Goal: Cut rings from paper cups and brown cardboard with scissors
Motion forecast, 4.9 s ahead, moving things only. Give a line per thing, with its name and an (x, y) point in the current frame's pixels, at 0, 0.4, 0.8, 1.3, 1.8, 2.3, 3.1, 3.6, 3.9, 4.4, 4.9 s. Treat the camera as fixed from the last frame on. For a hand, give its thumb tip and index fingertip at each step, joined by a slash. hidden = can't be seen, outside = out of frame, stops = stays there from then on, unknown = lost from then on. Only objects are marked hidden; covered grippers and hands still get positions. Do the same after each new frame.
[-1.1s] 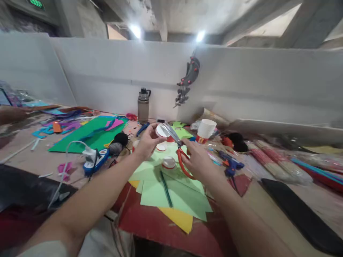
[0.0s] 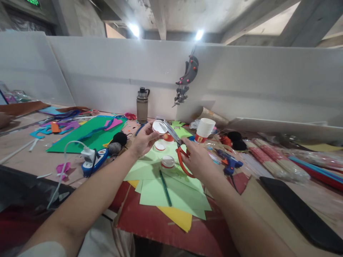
left hand: (161, 132)/(161, 123) (162, 134)/(163, 124) (160, 133)/(162, 124) (155, 125)/(160, 125) (154, 123)/(163, 124) (157, 127)/(166, 129) (153, 123)/(164, 131) (155, 124)/(164, 129) (154, 124)/(164, 129) (152, 120)/(163, 127) (153, 121)/(163, 128)

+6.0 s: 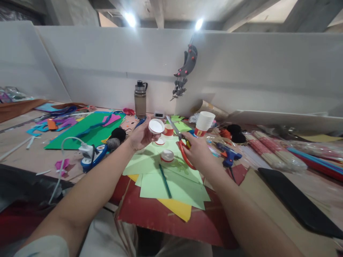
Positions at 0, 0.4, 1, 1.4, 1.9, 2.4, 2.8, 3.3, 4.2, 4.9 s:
red and yellow handled scissors: (181, 137) (174, 145) (189, 138) (192, 147) (182, 139) (179, 138) (177, 138) (173, 140) (174, 140) (175, 139)
white paper cup base with red trim: (156, 126) (159, 147) (169, 152) (167, 151) stops
white paper cup base with red trim: (167, 156) (167, 156) (183, 141) (182, 141) (171, 135) (167, 130) (161, 127) (156, 126) (157, 126) (159, 126)
left hand: (152, 115)/(163, 124) (157, 152)/(164, 142) (168, 153)/(172, 147) (175, 151)/(177, 131) (176, 143)/(168, 128) (175, 140)/(170, 122) (171, 133)/(159, 120) (166, 132)/(154, 120) (165, 132)/(158, 120) (168, 135)/(162, 120)
right hand: (181, 142)/(179, 134) (174, 150)/(174, 143) (183, 143)/(186, 140) (179, 147)/(183, 145) (176, 138)/(178, 141) unknown

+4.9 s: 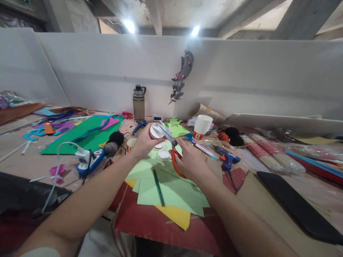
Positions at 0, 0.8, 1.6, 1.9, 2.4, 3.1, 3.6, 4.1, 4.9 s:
red and yellow handled scissors: (174, 143) (175, 142) (176, 141) (176, 141) (176, 141) (177, 142) (184, 146) (187, 150) (181, 147)
white paper cup base with red trim: (156, 131) (156, 128) (156, 125) (156, 126) (155, 124) (155, 125) (154, 124) (154, 126) (159, 129)
left hand: (166, 139)/(160, 125) (163, 137)/(159, 123) (158, 133)/(159, 121) (157, 133)/(159, 123) (155, 128)/(157, 121) (153, 127)/(157, 124) (147, 118)/(159, 126) (147, 120)/(157, 127) (162, 136)/(159, 121)
right hand: (175, 151)/(175, 139) (176, 150)/(177, 138) (178, 148)/(177, 138) (177, 149)/(177, 137) (178, 148)/(178, 138) (178, 148)/(178, 138) (181, 145)/(180, 142) (187, 153)/(191, 152) (177, 150)/(177, 155)

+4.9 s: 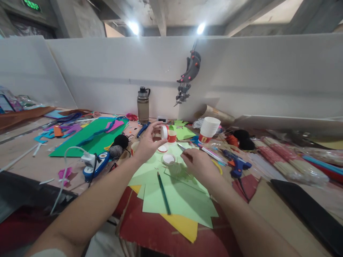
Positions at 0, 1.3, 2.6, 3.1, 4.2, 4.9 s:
red and yellow handled scissors: (188, 151) (193, 142) (187, 147) (184, 152) stops
white paper cup base with red trim: (164, 133) (162, 130) (160, 128) stops
left hand: (168, 140)/(164, 124) (165, 137)/(163, 122) (163, 135)/(163, 122) (156, 130)/(160, 121) (155, 129)/(160, 123) (155, 128)/(161, 126)
right hand: (183, 154)/(183, 160) (189, 151)/(189, 138) (183, 152)/(182, 153) (180, 158)/(182, 163) (176, 159)/(185, 165) (177, 156)/(186, 165)

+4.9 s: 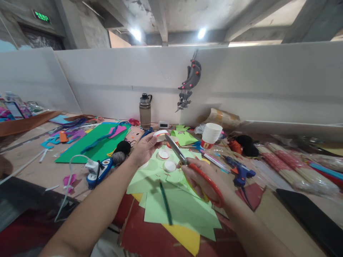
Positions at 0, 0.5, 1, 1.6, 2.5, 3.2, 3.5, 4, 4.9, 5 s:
right hand: (179, 165)/(188, 175) (179, 165)/(188, 175) (179, 165)/(188, 175) (179, 165)/(189, 175) (180, 166)/(188, 176) (177, 169)/(181, 173) (177, 169)/(179, 173) stops

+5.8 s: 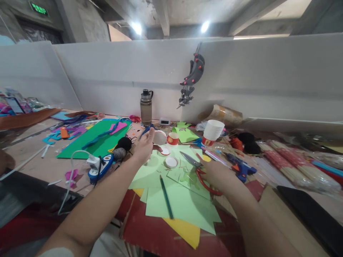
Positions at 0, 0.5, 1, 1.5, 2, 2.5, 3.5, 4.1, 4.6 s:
red and yellow handled scissors: (197, 166) (221, 174) (221, 174) (221, 174) (221, 174) (221, 174) (221, 174) (199, 165) (198, 161)
white paper cup base with red trim: (160, 138) (173, 154) (174, 157) (175, 153) (175, 154) (173, 153) (178, 146) (169, 138) (167, 136)
left hand: (154, 127)/(162, 135) (175, 143)/(175, 153) (176, 142)/(176, 154) (177, 143)/(178, 151) (174, 142)/(177, 150) (173, 140)/(177, 148) (181, 154)/(181, 141) (165, 143)/(172, 132) (163, 135)/(163, 128)
right hand: (205, 171)/(203, 167) (176, 154)/(178, 154) (178, 155)/(179, 157) (181, 153)/(182, 156) (179, 153)/(182, 157) (178, 156)/(181, 156) (183, 151)/(182, 152) (204, 167)/(201, 162) (206, 169)/(202, 161)

